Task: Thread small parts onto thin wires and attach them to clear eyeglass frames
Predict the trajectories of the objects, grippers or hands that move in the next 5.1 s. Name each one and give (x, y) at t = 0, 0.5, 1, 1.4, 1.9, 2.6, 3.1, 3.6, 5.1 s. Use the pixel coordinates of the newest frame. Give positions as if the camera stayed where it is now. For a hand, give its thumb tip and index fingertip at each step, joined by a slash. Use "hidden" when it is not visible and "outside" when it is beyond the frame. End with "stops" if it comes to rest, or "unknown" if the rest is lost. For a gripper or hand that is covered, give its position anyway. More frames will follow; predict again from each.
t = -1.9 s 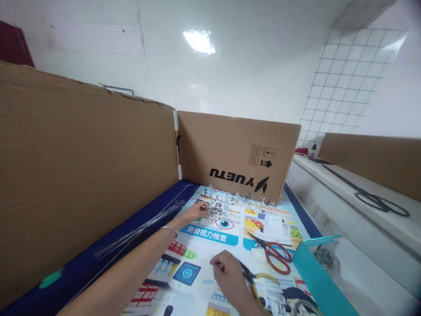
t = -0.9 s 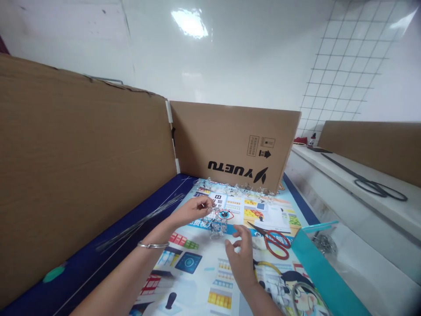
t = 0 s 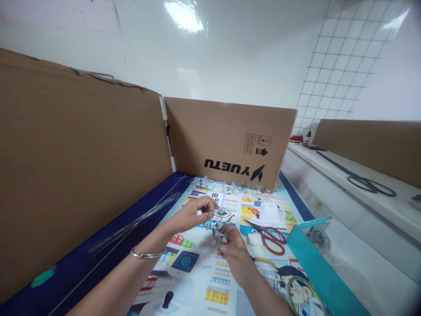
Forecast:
tangled cluster of silver wire pieces: (216, 226) (218, 227) (219, 227) (220, 226) (219, 225) (218, 230) (217, 234) (218, 237) (216, 225)
left hand: (214, 214)/(212, 216) (216, 214)/(214, 216) (216, 214)/(213, 215) (217, 215)/(214, 215) (213, 213)/(210, 213) (215, 217)/(213, 218) (214, 220)/(214, 221) (213, 225)/(217, 226) (211, 210)/(211, 210)
right hand: (224, 249)/(225, 227) (231, 248)/(227, 228) (230, 246)/(228, 229) (229, 249)/(225, 225) (229, 248)/(231, 238) (232, 240)/(233, 239) (227, 239)/(228, 239) (226, 250)/(229, 235) (235, 227)/(230, 237)

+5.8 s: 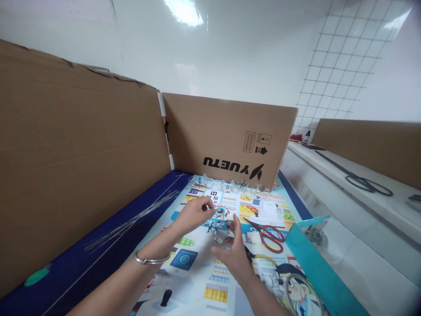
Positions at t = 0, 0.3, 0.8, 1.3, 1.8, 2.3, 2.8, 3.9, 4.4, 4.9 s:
tangled cluster of silver wire pieces: (218, 225) (219, 224) (219, 220) (212, 225) (193, 206) (185, 189) (188, 188) (192, 188) stops
left hand: (214, 210)/(215, 211) (214, 209)/(214, 210) (213, 209)/(211, 210) (206, 211)/(207, 211) (184, 201)/(185, 199) (178, 189)/(181, 186) (181, 191)/(181, 184) (182, 197)/(185, 184) (183, 196)/(186, 188) (184, 197)/(187, 188)
right hand: (215, 249)/(235, 216) (219, 245)/(235, 218) (224, 240)/(233, 227) (223, 236)/(227, 230) (201, 214)/(205, 208) (195, 194)/(197, 190) (199, 185)/(199, 187) (205, 195)/(206, 184) (205, 195)/(202, 189) (204, 196)/(203, 187)

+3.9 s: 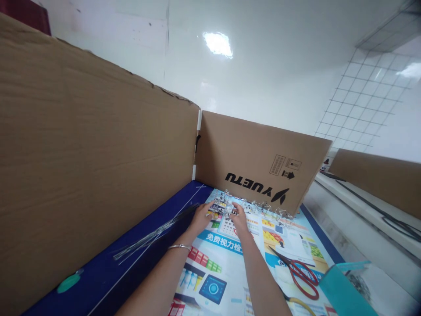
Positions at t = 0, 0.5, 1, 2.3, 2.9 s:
left hand: (212, 214)/(215, 202) (211, 213)/(215, 205) (212, 214)/(216, 206) (217, 219)/(218, 208) (217, 218)/(219, 212)

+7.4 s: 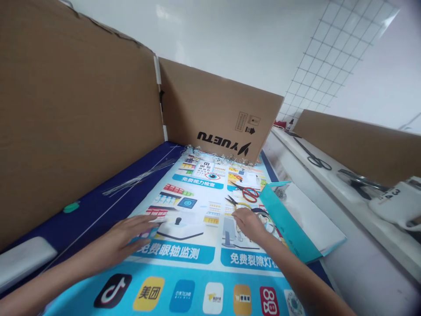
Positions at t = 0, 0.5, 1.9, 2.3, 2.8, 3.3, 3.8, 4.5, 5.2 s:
coil of silver wire: (261, 216) (261, 216) (252, 212) (263, 220) (253, 224) (254, 214) (260, 216) (260, 222) (253, 215)
left hand: (150, 237)/(162, 221) (190, 241)/(200, 230) (188, 243)/(198, 233) (186, 243)/(197, 231) (184, 242)/(195, 231) stops
right hand: (235, 217)/(230, 216) (249, 235)/(247, 238) (255, 225)/(252, 224) (267, 232)/(264, 234) (256, 239)/(252, 240) (256, 228)/(253, 229) (259, 230)/(257, 232) (262, 236)/(258, 238) (251, 226)/(250, 228)

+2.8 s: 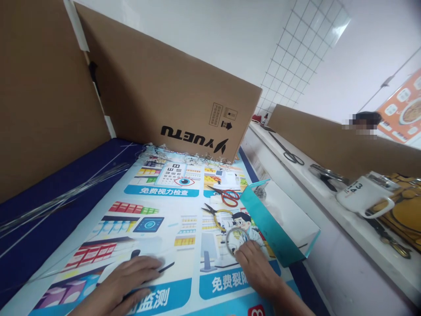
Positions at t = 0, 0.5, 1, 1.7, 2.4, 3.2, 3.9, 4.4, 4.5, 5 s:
coil of silver wire: (237, 241) (238, 227) (245, 229) (245, 236) (236, 227) (238, 221) (236, 220) (236, 219) (239, 220) hidden
left hand: (144, 293)/(161, 271) (142, 293)/(158, 271) (142, 291)/(158, 270) (140, 291)/(158, 270) (143, 291)/(156, 270) (143, 292)/(156, 272) (143, 292)/(155, 272) (135, 293)/(153, 272) (136, 292)/(153, 272) (131, 292)/(147, 278)
right hand: (242, 258)/(237, 259) (240, 243)/(237, 244) (245, 246)/(242, 248) (248, 252)/(244, 256) (235, 241)/(234, 243) (247, 238)/(243, 226) (255, 244)/(254, 247) (235, 234)/(229, 226) (240, 235)/(233, 229) (226, 213)/(220, 207)

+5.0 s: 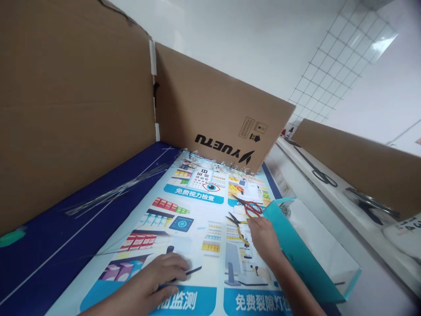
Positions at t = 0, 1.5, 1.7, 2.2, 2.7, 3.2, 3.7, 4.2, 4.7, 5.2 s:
single thin straight wire: (122, 252) (122, 252) (122, 252) (122, 252) (122, 252) (122, 252) (128, 247) (136, 242) (144, 233) (181, 201)
left hand: (176, 289)/(189, 279) (162, 255)/(170, 255) (159, 249)/(167, 249) (52, 261)/(77, 251) (81, 241)/(84, 245) (94, 242)/(104, 237) (94, 250)/(109, 242) (110, 242)/(112, 248) (115, 242)/(119, 244) (177, 196)/(175, 194)
right hand: (254, 228)/(248, 221) (171, 218)/(167, 215) (172, 217)/(168, 216) (172, 216)/(169, 216) (172, 217)/(170, 217) (171, 217)/(169, 216) (171, 217)/(168, 216) (172, 217)/(170, 217) (174, 217)/(171, 217) (189, 199)/(185, 202)

